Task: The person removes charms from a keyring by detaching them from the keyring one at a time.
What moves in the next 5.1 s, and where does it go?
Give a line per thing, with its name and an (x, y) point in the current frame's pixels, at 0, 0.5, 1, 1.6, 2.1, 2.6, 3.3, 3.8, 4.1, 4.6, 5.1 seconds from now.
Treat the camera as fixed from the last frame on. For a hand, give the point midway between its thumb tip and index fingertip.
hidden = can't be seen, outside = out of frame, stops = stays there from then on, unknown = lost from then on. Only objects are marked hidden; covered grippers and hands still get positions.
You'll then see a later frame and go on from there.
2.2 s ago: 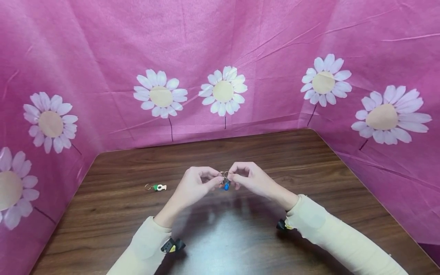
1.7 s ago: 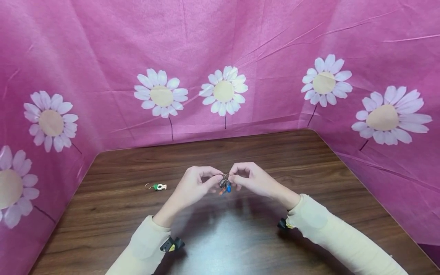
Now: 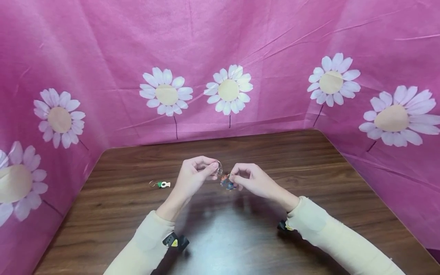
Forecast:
metal key on keyring: (219, 170) (220, 178) (218, 184) (220, 189) (220, 187) (221, 186) (223, 186) (222, 184) (222, 178) stops
blue figure charm: (231, 185) (248, 176) (259, 182) (256, 174) (256, 174) (255, 174) (255, 174) (254, 175) (254, 175) hidden hidden
orange and blue figure charm: (224, 180) (220, 190) (217, 196) (219, 198) (220, 201) (220, 198) (224, 199) (223, 196) (224, 188) (225, 194) (231, 188)
left hand: (222, 166) (223, 173) (221, 180) (224, 183) (224, 183) (225, 182) (229, 181) (227, 179) (224, 173) (224, 176) (224, 177)
right hand: (234, 182) (253, 168) (261, 174) (266, 168) (264, 168) (264, 169) (265, 169) (257, 166) (238, 180) (226, 187) (229, 182)

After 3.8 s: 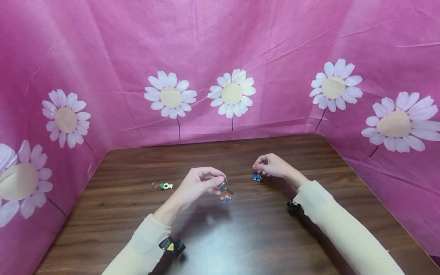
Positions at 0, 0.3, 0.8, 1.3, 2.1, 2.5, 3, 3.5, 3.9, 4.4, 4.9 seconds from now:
orange and blue figure charm: (225, 198) (226, 190) (228, 196) (234, 190) (237, 192) (239, 194) stops
right hand: (259, 169) (241, 183) (228, 188) (231, 184) (233, 183) (233, 184) (232, 184) (234, 183) stops

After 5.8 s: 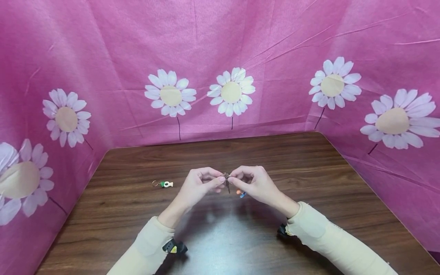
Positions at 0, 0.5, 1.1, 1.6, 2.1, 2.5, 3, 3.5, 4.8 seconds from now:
orange and blue figure charm: (241, 193) (242, 196) (242, 194) (243, 193) (233, 187) (235, 187) (232, 189) stops

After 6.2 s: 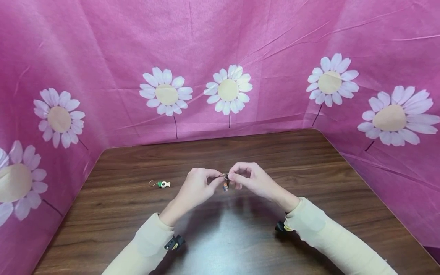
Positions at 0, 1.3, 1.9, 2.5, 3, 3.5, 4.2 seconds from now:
metal key on keyring: (226, 180) (226, 182) (225, 175) (220, 178) (181, 190) (167, 200) (153, 194)
orange and blue figure charm: (225, 186) (225, 197) (232, 184) (245, 173) (257, 177) (262, 180) (265, 179)
left hand: (229, 181) (230, 184) (227, 175) (220, 179) (181, 192) (167, 201) (153, 194)
right hand: (233, 179) (235, 183) (235, 177) (255, 162) (268, 170) (276, 173) (276, 170)

